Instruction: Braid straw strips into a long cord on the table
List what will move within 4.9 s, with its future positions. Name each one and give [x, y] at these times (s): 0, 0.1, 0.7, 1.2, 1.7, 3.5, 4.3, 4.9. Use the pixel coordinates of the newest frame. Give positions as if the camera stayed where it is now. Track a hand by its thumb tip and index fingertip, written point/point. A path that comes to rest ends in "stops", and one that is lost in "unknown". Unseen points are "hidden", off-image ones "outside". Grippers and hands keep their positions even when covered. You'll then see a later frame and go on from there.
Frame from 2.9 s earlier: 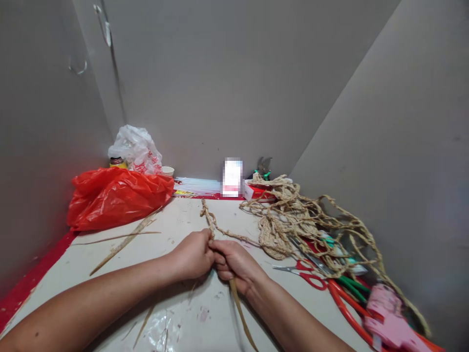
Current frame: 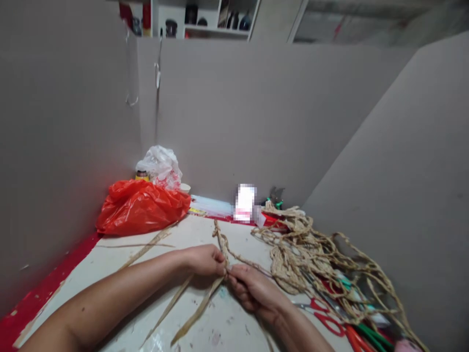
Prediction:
thin straw strip: [136, 245] [136, 245] [136, 245] [136, 245] [136, 245] [184, 212] [246, 262] [241, 295]
left hand: [225, 273]/[221, 274] [221, 270]/[220, 275] [216, 315]/[222, 299] [224, 263]/[223, 276] [227, 275]/[227, 284] [230, 266]/[228, 269] [228, 269]/[221, 276] [228, 266]/[222, 274]
right hand: [227, 265]/[236, 280] [227, 267]/[233, 280] [222, 272]/[229, 282] [224, 274]/[226, 280] [226, 273]/[228, 283] [184, 221]/[191, 224] [253, 268]/[251, 272] [233, 276]/[236, 276]

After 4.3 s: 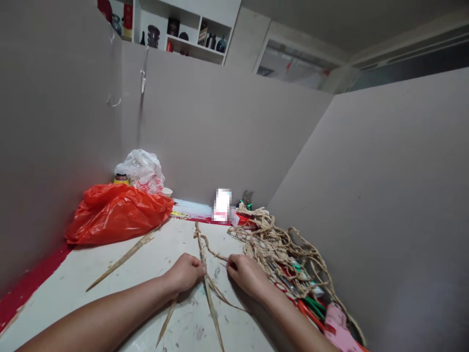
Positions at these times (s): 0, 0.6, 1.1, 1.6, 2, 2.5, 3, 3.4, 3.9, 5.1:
thin straw strip: [226, 262] [223, 293] [228, 296] [229, 299] [230, 307] hidden hidden hidden hidden hidden
right hand: [232, 266]/[230, 270] [217, 275]/[219, 275] [216, 275]/[215, 270] [212, 275]/[214, 277] [211, 277]/[215, 277] [214, 281]/[218, 289] [207, 277]/[208, 288] [205, 277]/[204, 288] [207, 272]/[210, 286] [203, 269]/[209, 281]

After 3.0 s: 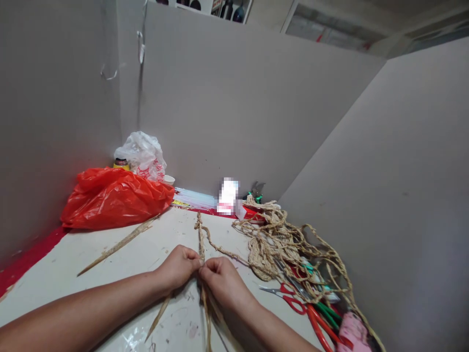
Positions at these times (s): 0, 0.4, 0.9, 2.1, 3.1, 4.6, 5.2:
left hand: [205, 264]/[201, 273] [203, 267]/[199, 273] [199, 263]/[197, 264] [200, 260]/[200, 262] [199, 262]/[203, 271] [204, 273]/[194, 277] [206, 276]/[196, 277]
right hand: [202, 272]/[203, 284] [201, 271]/[199, 282] [201, 267]/[204, 282] [198, 263]/[204, 277] [201, 264]/[205, 273] [196, 286]/[193, 295] [197, 271]/[201, 288]

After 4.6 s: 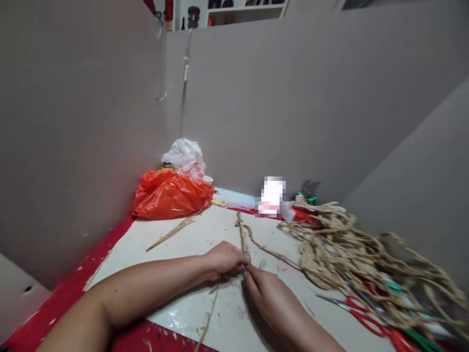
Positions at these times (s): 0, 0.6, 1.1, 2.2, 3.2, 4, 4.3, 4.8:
left hand: [253, 264]/[243, 266] [256, 266]/[245, 266] [247, 269]/[245, 274] [247, 264]/[252, 276] [261, 271]/[249, 270] [252, 279]/[246, 280] [245, 269]/[244, 279] [244, 298]/[248, 295]
right hand: [245, 274]/[241, 283] [247, 260]/[251, 278] [248, 265]/[252, 275] [251, 265]/[255, 276] [248, 286]/[255, 307] unknown

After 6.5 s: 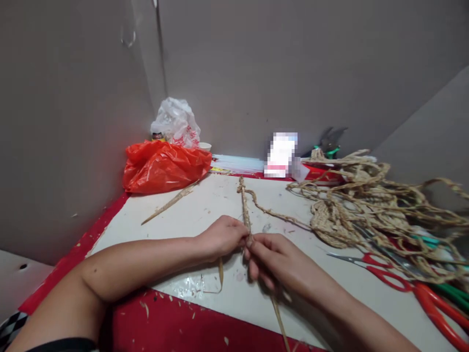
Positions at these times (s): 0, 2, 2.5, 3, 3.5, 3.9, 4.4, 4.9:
left hand: [249, 235]/[245, 247] [246, 225]/[246, 239] [246, 247]/[246, 252] [252, 244]/[242, 246] [256, 242]/[242, 245] [264, 240]/[253, 243] [252, 242]/[244, 249] [253, 269]/[251, 268]
right hand: [244, 245]/[246, 261] [246, 237]/[251, 248] [249, 246]/[253, 256] [254, 243]/[257, 256] [249, 258]/[246, 271] [264, 221]/[271, 240] [249, 234]/[264, 251] [245, 234]/[258, 252]

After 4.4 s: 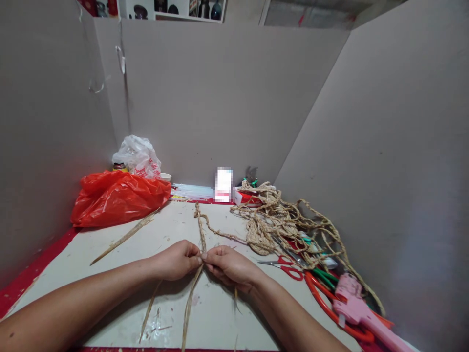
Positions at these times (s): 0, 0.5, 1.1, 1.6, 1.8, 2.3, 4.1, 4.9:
braided straw cord: [203, 241] [200, 243] [201, 240] [200, 241] [200, 242] [200, 245] [190, 223] [197, 241]
wide tapered straw strip: [122, 240] [122, 240] [122, 240] [122, 240] [122, 240] [122, 240] [141, 255] [213, 286]
left hand: [203, 261]/[198, 270] [204, 288]/[203, 288] [204, 254]/[202, 262] [200, 265]/[198, 276] [203, 264]/[198, 274] [200, 266]/[197, 274] [212, 254]/[211, 259] [207, 253]/[206, 268]
right hand: [201, 255]/[212, 269] [198, 255]/[207, 270] [200, 257]/[204, 268] [203, 267]/[206, 278] [206, 267]/[210, 278] [206, 282]/[208, 297] [135, 226]/[139, 228] [203, 289]/[221, 288]

